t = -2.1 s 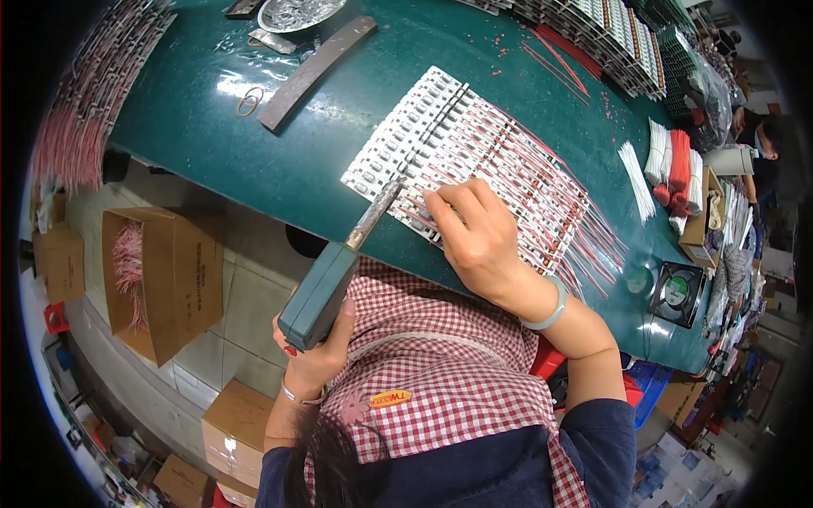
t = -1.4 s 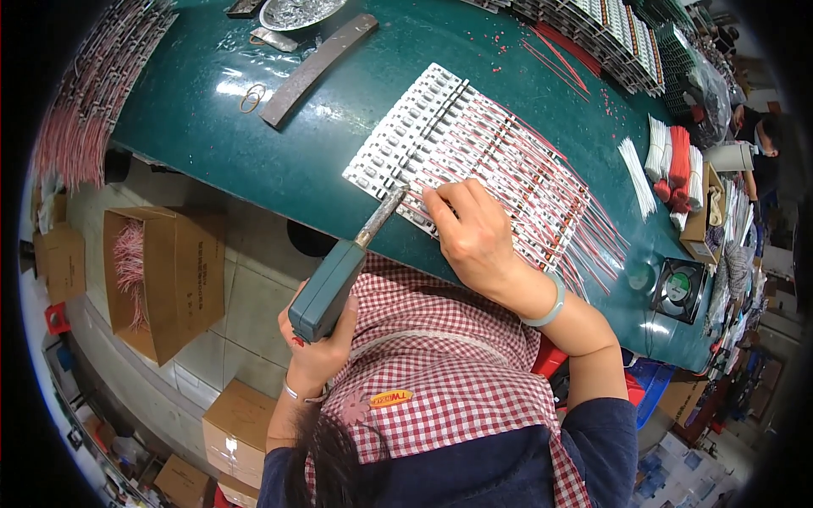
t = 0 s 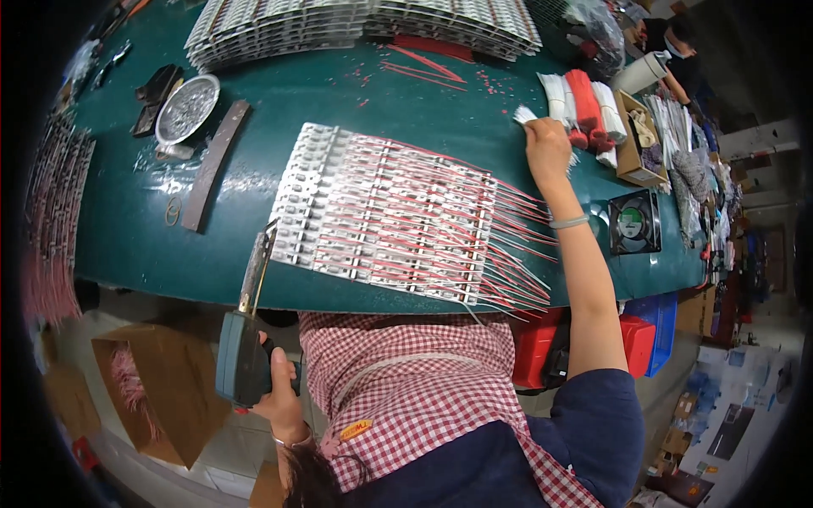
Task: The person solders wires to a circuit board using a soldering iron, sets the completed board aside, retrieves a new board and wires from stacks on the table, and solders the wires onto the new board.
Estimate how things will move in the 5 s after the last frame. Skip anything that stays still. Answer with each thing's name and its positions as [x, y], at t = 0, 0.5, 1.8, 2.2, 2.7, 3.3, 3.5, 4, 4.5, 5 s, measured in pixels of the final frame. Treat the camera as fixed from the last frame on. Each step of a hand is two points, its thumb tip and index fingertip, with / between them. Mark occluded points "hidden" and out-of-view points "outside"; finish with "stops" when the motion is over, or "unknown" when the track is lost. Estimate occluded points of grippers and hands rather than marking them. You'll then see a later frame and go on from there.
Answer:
teal soldering gun: [245, 337] [255, 342] [291, 342] [295, 341] [297, 335] [290, 347] [292, 349] [298, 348] [272, 342] [157, 158]
single white wire: hidden [510, 122] [339, 257] [338, 257] [338, 256] [336, 258] [334, 259] [335, 262] [330, 255] hidden
left hand: [272, 352]/[254, 335] [282, 357]/[259, 340] [317, 362]/[308, 357] [316, 360]/[304, 354] [318, 359]/[309, 354] [314, 364]/[304, 358] [314, 365]/[303, 360] [320, 368]/[310, 364] [297, 358]/[284, 345] [173, 181]/[166, 182]
right hand: [526, 128]/[528, 127] [516, 122]/[515, 119] [358, 263]/[342, 255] [362, 264]/[341, 253] [356, 261]/[342, 254] [354, 262]/[341, 256] [352, 265]/[339, 257] [354, 268]/[339, 261] [349, 268]/[336, 254] [405, 149]/[408, 124]

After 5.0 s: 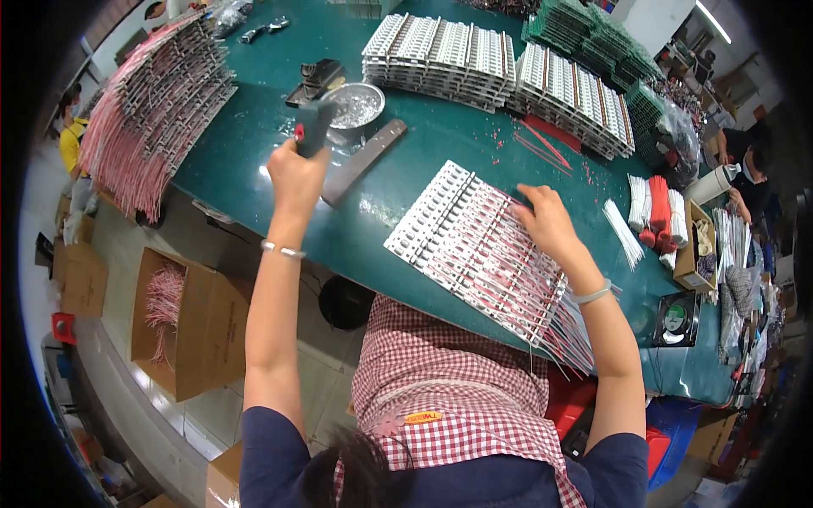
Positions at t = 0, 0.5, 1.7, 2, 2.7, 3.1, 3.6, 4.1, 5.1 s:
teal soldering gun: [314, 127] [229, 269] [202, 390] [193, 333] [209, 322] [190, 263] [176, 187] [210, 172] [267, 158]
white circuit board panel with red and white wires: [480, 248] [474, 250] [242, 138] [244, 125] stops
left hand: [321, 153]/[312, 151] [258, 269]/[248, 265] [216, 379]/[209, 378] [216, 325]/[206, 321] [235, 311]/[229, 304] [214, 338]/[207, 328] [203, 181]/[203, 181] [256, 150]/[257, 151] [307, 167]/[308, 172]
right hand: [514, 209]/[521, 189] [500, 209]/[517, 212] [281, 131]/[291, 137] [417, 249]/[419, 246] [474, 351]/[477, 353] [467, 351]/[468, 353] [425, 331]/[424, 332] [430, 331]/[428, 330] [475, 338]/[473, 331]

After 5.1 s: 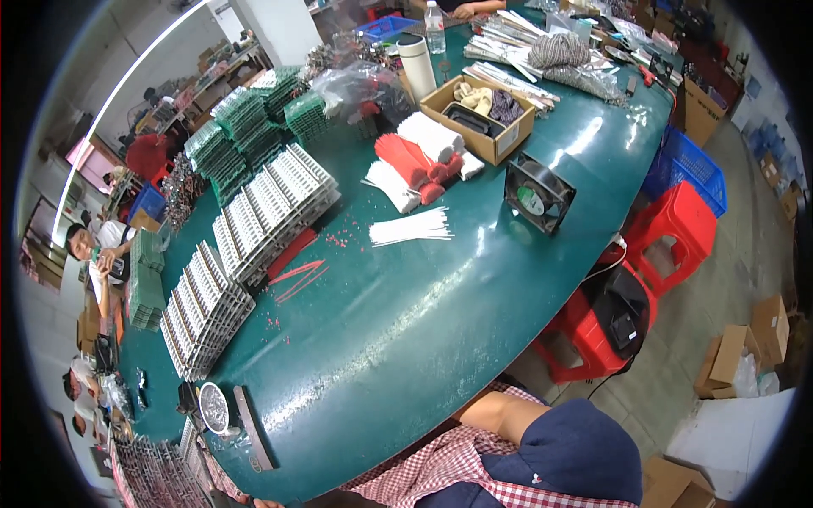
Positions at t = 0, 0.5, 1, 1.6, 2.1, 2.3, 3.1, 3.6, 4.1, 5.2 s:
teal soldering gun: [227, 494] [227, 480] [240, 492] [257, 507] outside outside outside outside outside outside
white circuit board panel: [197, 304] [197, 304] [197, 304] [197, 304] [197, 304] [190, 309] [278, 396] [318, 401] [309, 418] [314, 419]
left hand: [243, 474]/[247, 474] [254, 483]/[265, 488] [263, 489]/[266, 492] [277, 501]/[265, 495] [283, 505]/[273, 498] outside outside outside outside outside
right hand: [458, 394]/[455, 388] [458, 380]/[455, 373] [471, 375]/[466, 365] [471, 397]/[460, 389] [254, 289]/[231, 286] [225, 317]/[204, 304] [337, 371]/[313, 377] [383, 432]/[345, 417] [331, 431]/[306, 425] [287, 424]/[271, 436]

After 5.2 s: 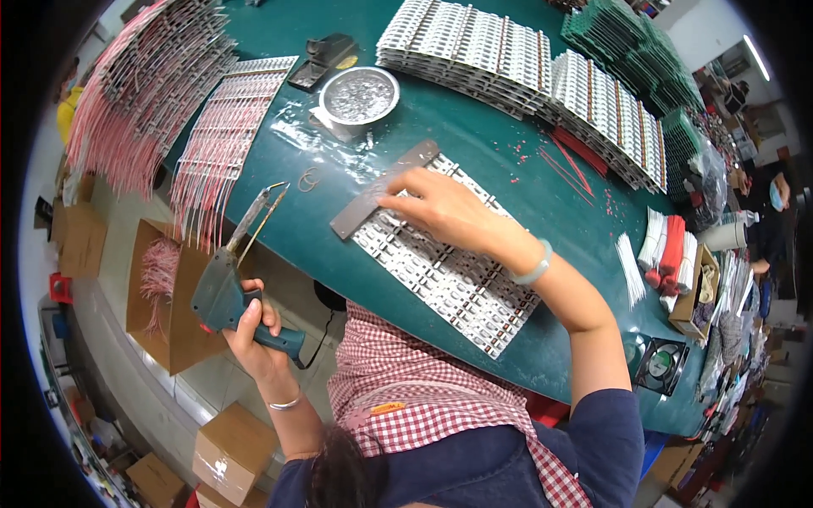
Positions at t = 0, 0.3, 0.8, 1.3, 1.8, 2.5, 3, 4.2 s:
teal soldering gun: [220, 287] [249, 265] [320, 221] [71, 238] [265, 184] [303, 206] [312, 204] [349, 219]
loose pile of red wires: [579, 150] [579, 150] [579, 150] [579, 150] [574, 150] [571, 152] [570, 162] [568, 166]
left hand: [253, 303]/[243, 280] [280, 289]/[274, 263] [372, 261]/[359, 214] [163, 202]/[121, 155] [311, 218]/[285, 181] [343, 238]/[326, 211] [349, 238]/[332, 209] [375, 259]/[361, 238]
right hand: [409, 215]/[383, 202] [467, 335]/[457, 298] [427, 335]/[422, 297] [534, 201]/[548, 171] [549, 150]/[562, 138] [547, 148]/[561, 134] [548, 152]/[555, 145] [540, 155]/[542, 158]

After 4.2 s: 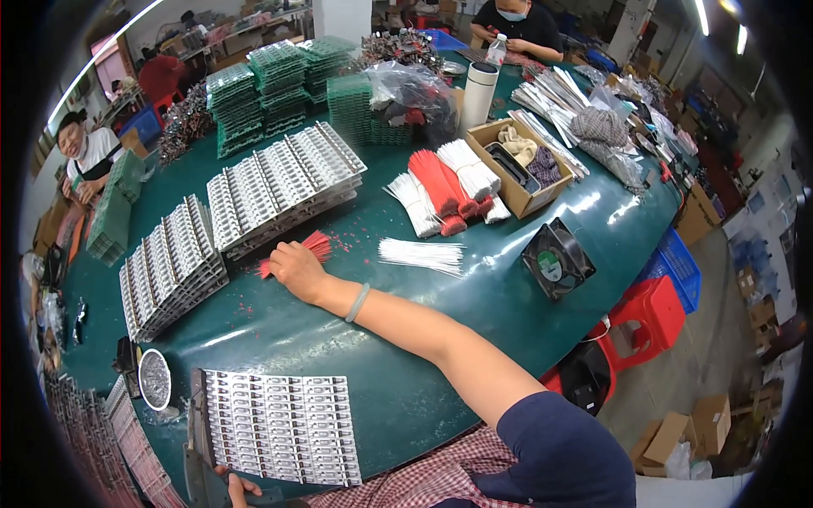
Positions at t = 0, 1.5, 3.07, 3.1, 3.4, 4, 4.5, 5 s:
teal soldering gun: [201, 467] [273, 483] [325, 457] [324, 458] [327, 459] [335, 458] [333, 462] [332, 468]
small bunch of red wires: hidden [400, 308] [391, 365] [390, 365] [390, 366] [391, 371] [392, 370] [391, 377]
left hand: [236, 474]/[219, 470] [311, 489]/[278, 474] [352, 463]/[339, 462] [352, 465]/[338, 463] [356, 468]/[341, 465] [357, 469]/[347, 469] stops
right hand: [275, 273]/[279, 272] [382, 350]/[376, 348] [374, 379]/[360, 374] [374, 379]/[360, 374] [375, 380]/[360, 375] [370, 385]/[358, 382] stops

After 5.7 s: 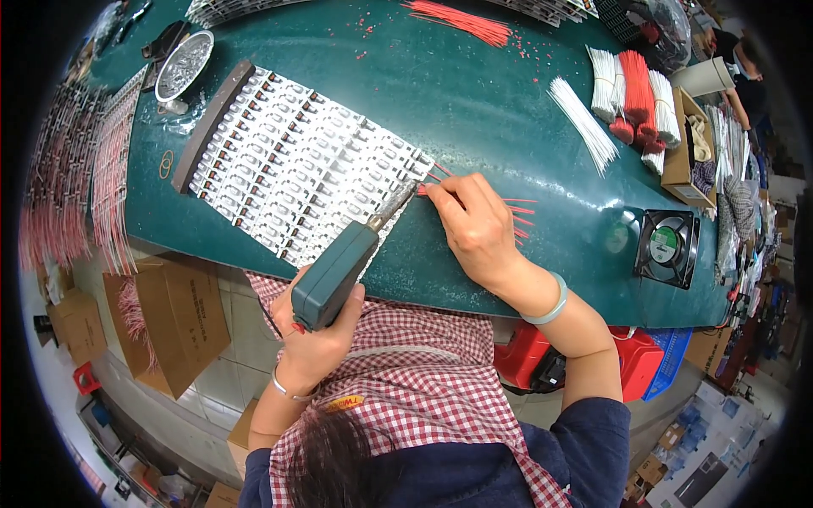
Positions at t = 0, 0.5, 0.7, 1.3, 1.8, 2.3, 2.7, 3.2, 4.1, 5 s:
teal soldering gun: [344, 263] [323, 268] [322, 274] [339, 273] [322, 280] [326, 287] [334, 285] [321, 291] [325, 296] [317, 302]
small bunch of red wires: [480, 202] [478, 203] [474, 215] [472, 211] [472, 211] [467, 221] [467, 220] [467, 220] [460, 231] [460, 231]
left hand: [357, 289]/[345, 275] [349, 298]/[333, 284] [347, 301]/[330, 286] [353, 299]/[342, 287] [347, 307]/[333, 296] [352, 315]/[329, 300] [350, 310]/[336, 300] [345, 315]/[330, 302] [341, 320]/[330, 309] [339, 324]/[325, 316]

